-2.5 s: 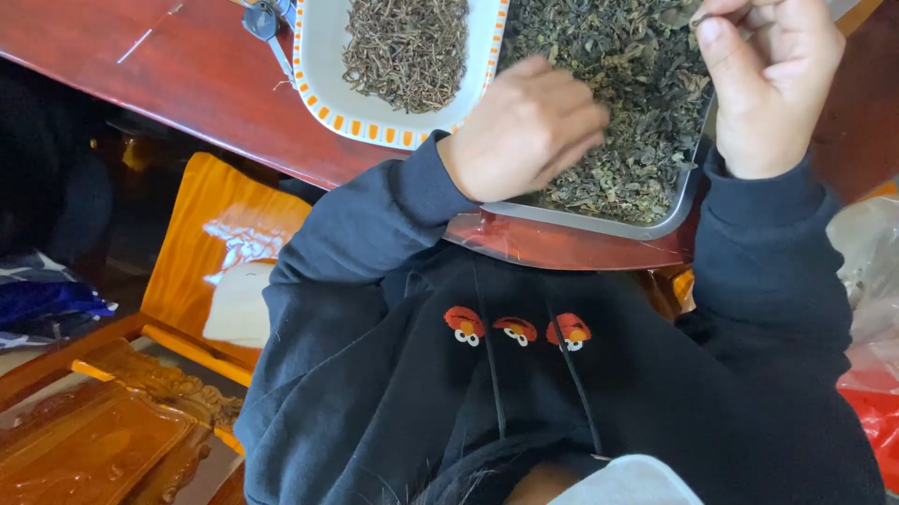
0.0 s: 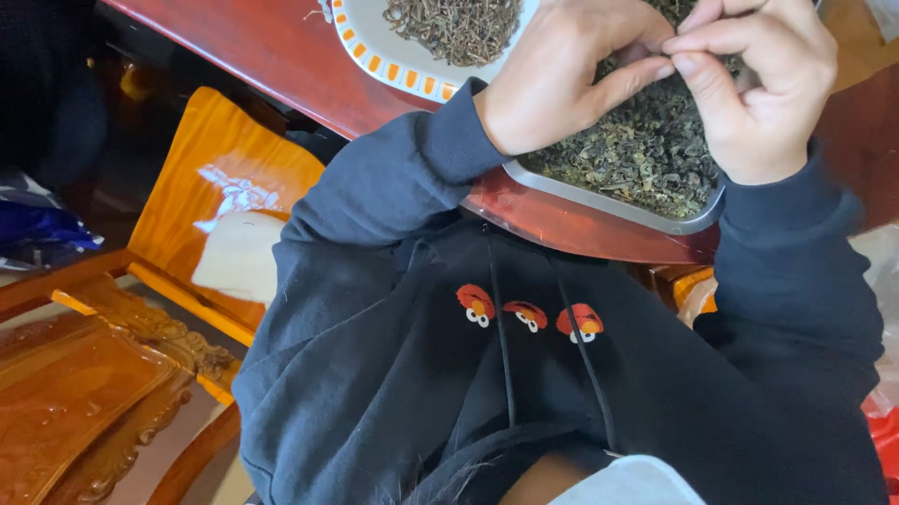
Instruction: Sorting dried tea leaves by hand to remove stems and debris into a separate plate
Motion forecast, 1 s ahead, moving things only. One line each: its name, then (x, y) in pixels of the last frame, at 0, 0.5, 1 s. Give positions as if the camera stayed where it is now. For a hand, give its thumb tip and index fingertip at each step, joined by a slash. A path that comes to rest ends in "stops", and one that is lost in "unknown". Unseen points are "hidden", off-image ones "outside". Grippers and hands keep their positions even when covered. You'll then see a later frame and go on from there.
right hand: (681, 46)/(678, 42) (600, 183)/(587, 111) (672, 37)/(677, 26)

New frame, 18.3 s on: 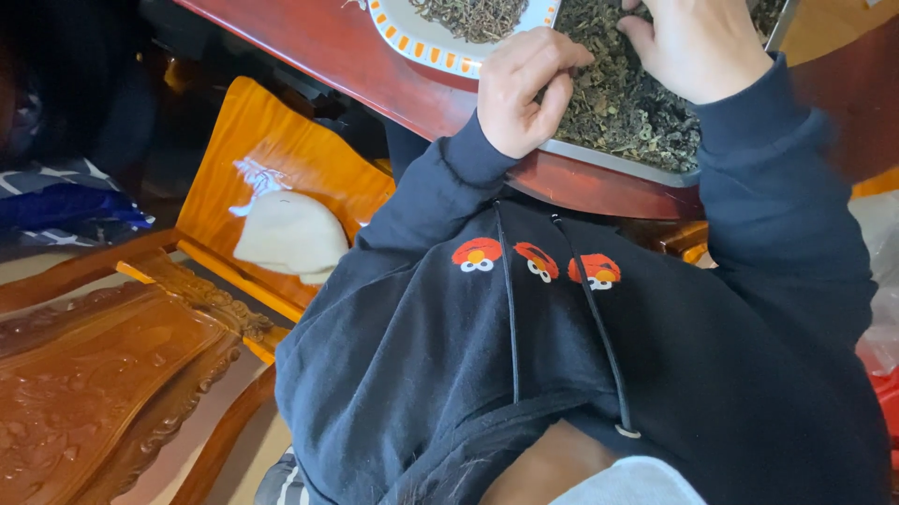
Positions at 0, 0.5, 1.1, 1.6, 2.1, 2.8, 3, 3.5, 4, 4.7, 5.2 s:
left hand: (561, 64)/(588, 61) (548, 64)/(577, 66) (545, 63)/(574, 57) (547, 55)/(579, 56) (550, 53)/(579, 54) (575, 44)/(611, 40) (605, 47)/(620, 25) (605, 40)/(604, 38) (601, 40)/(609, 32) (571, 44)/(579, 39) (574, 47)/(584, 40)

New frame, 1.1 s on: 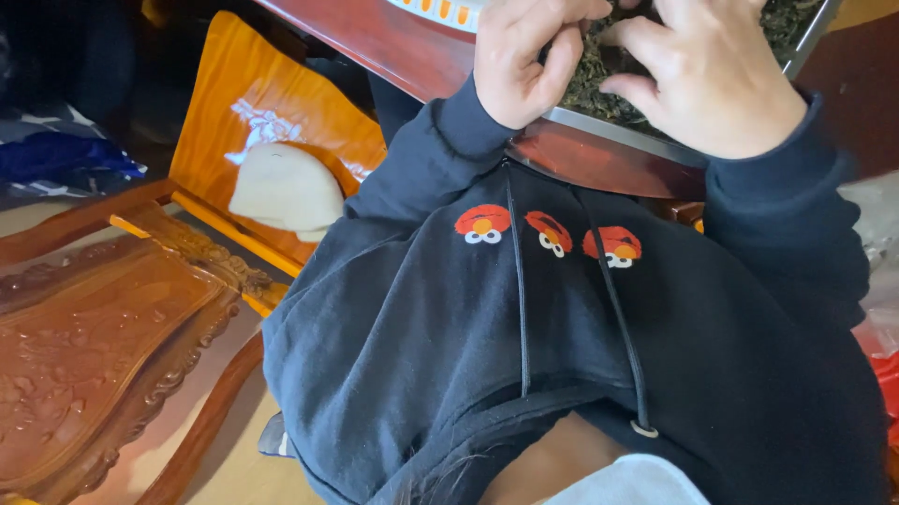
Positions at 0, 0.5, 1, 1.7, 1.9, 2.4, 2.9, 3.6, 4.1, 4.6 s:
left hand: (563, 22)/(598, 15) (565, 12)/(604, 15) (569, 11)/(605, 13) outside (637, 3)/outside outside outside (595, 1)/outside (599, 5)/outside (624, 12)/outside
right hand: (609, 68)/(628, 40) (684, 17)/(675, 23) (616, 36)/(615, 26) outside/(666, 4) outside (648, 4)/outside outside unknown

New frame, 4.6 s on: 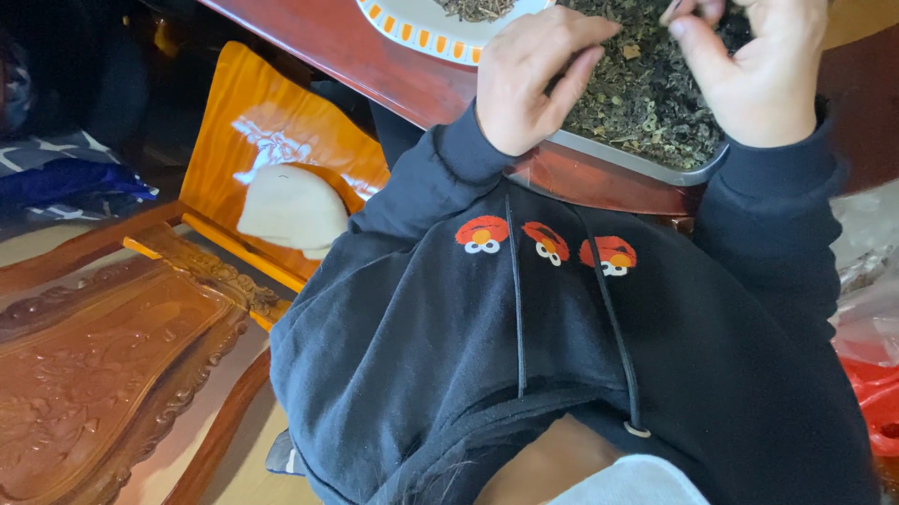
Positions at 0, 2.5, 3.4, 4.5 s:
left hand: (599, 53)/(611, 34) (616, 51)/(634, 18) (593, 51)/(621, 46) (547, 44)/(581, 51)

